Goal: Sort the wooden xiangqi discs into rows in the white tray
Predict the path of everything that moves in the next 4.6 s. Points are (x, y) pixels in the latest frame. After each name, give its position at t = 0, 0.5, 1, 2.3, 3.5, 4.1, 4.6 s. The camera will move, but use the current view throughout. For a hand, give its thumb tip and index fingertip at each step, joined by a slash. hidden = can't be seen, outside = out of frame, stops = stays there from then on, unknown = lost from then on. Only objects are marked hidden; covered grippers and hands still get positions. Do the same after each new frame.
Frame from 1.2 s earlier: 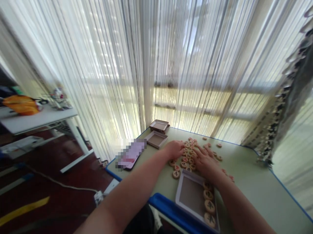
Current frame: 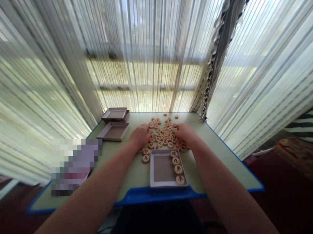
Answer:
left hand: (151, 131)/(151, 129) (143, 130)/(148, 128) (145, 131)/(150, 131) (146, 135)/(151, 137) (140, 132)/(147, 130) (141, 135)/(148, 131) (150, 139)/(157, 140)
right hand: (174, 131)/(174, 129) (169, 130)/(164, 129) (162, 133)/(158, 134) (159, 136)/(157, 136) (155, 142)/(153, 140) (161, 134)/(157, 131) (162, 144)/(160, 142)

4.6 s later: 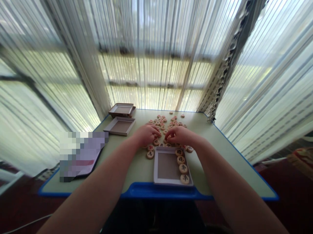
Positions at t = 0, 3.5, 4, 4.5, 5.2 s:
left hand: (155, 135)/(162, 136) (150, 154)/(148, 137) (155, 148)/(153, 134) (167, 120)/(164, 115) (150, 118)/(150, 116)

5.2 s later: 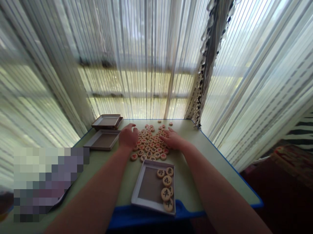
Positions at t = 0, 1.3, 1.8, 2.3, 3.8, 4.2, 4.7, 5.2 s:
wooden xiangqi disc with black character: (166, 194) (166, 194) (166, 194) (166, 194) (166, 194) (160, 188) (167, 184) (168, 185)
left hand: (136, 129)/(137, 126) (137, 134)/(141, 133) (137, 134)/(141, 132) (138, 132)/(141, 131) (152, 163)/(153, 163) stops
right hand: (159, 137)/(163, 130) (159, 137)/(158, 136) (163, 134)/(162, 135) (165, 133)/(163, 131) (165, 180)/(161, 176) (160, 194)/(157, 184) (166, 191)/(164, 183) (169, 192)/(167, 184)

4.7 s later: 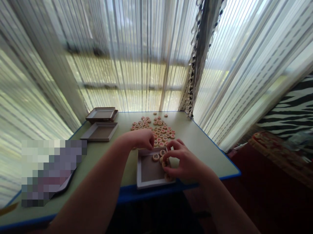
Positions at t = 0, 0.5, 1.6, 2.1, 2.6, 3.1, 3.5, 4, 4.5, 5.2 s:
wooden xiangqi disc with black character: (156, 157) (156, 157) hidden (157, 156) (157, 160) (159, 157) (163, 145) (161, 148) stops
left hand: (151, 149)/(152, 149) (151, 149)/(152, 150) (164, 161)/(165, 153) (156, 160)/(158, 151) (156, 157)/(155, 155) (157, 160)/(154, 156) (160, 151)/(158, 146) (163, 154)/(161, 148) stops
right hand: (166, 169)/(163, 163) (168, 170)/(166, 164) (170, 169)/(169, 164) (169, 165)/(167, 160) (169, 160)/(166, 155) (168, 154)/(165, 148) (167, 149)/(166, 144) (165, 150)/(164, 145) stops

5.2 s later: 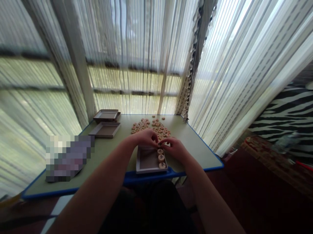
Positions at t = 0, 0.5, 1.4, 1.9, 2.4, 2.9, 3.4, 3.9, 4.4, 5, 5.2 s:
left hand: (158, 148)/(158, 144) (157, 148)/(158, 145) (149, 129)/(148, 127) (136, 118)/(139, 124) (137, 120)/(135, 126) (143, 125)/(144, 125) (142, 124)/(143, 124) (143, 123)/(144, 125) (142, 123)/(142, 122) (138, 123)/(139, 120) (139, 126)/(142, 124)
right hand: (162, 146)/(160, 143) (162, 147)/(160, 145) (163, 135)/(160, 132) (152, 128)/(150, 128) (149, 129)/(148, 128) (146, 131)/(144, 127) (155, 123)/(160, 122) (161, 123)/(160, 124) (161, 125)/(161, 126) (163, 125)/(162, 122) (163, 124)/(163, 122)

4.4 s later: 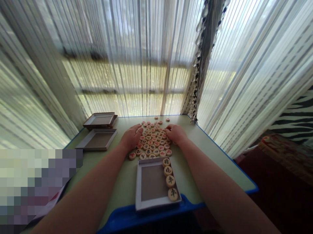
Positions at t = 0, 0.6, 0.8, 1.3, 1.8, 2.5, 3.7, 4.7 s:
left hand: (142, 129)/(142, 126) (138, 129)/(139, 125) (138, 133)/(142, 129) (138, 136)/(146, 132) (134, 133)/(140, 129) (144, 136)/(145, 134) (140, 133)/(140, 128) (134, 122)/(136, 120)
right hand: (166, 129)/(166, 130) (168, 129)/(166, 125) (168, 128)/(168, 125) (167, 129)/(166, 128) (166, 129)/(164, 127) (153, 146)/(152, 145) (157, 150)/(151, 148) (147, 146)/(147, 143)

